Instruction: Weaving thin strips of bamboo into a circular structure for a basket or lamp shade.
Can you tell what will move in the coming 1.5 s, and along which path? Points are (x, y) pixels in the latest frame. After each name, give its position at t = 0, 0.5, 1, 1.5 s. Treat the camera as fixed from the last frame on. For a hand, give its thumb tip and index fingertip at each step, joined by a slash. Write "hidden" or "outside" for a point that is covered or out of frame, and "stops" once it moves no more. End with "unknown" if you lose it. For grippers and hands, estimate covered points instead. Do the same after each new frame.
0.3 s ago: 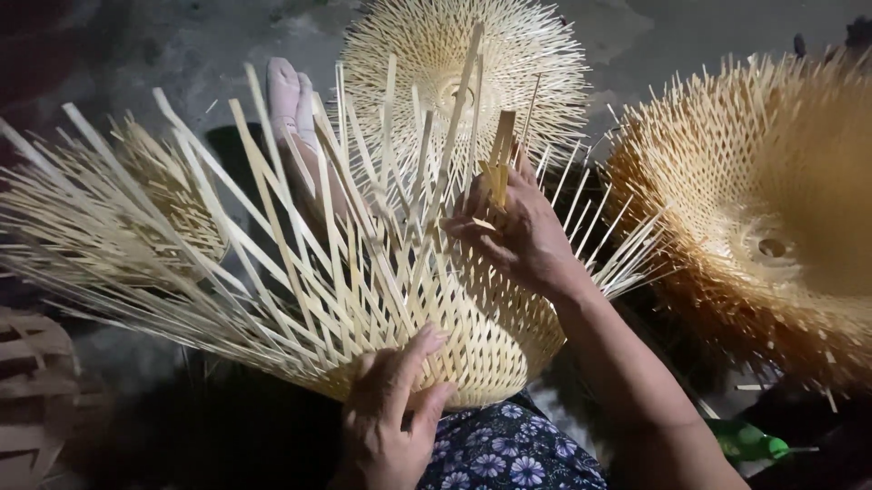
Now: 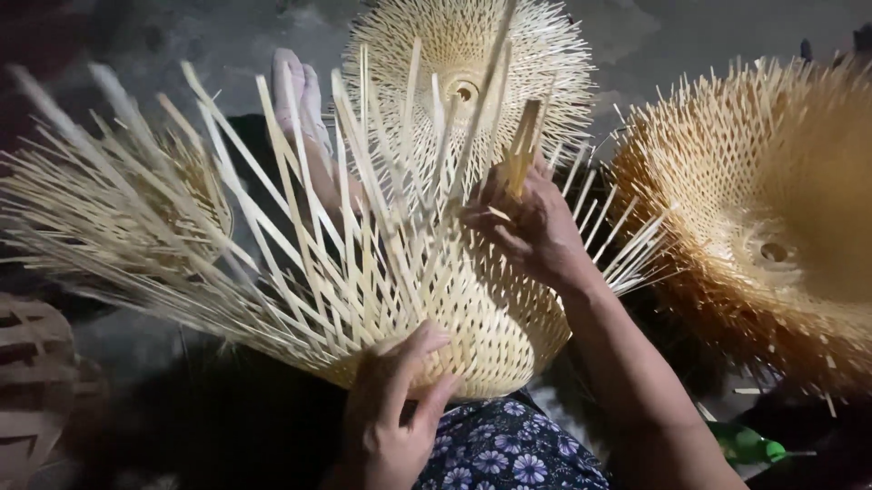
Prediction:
left hand: (459, 384)/(432, 328) (415, 348)/(388, 310) (365, 288)/(363, 260) (400, 304)/(378, 244)
right hand: (514, 177)/(488, 185) (487, 212)/(483, 204) (493, 213)/(478, 210) (491, 220)/(482, 212)

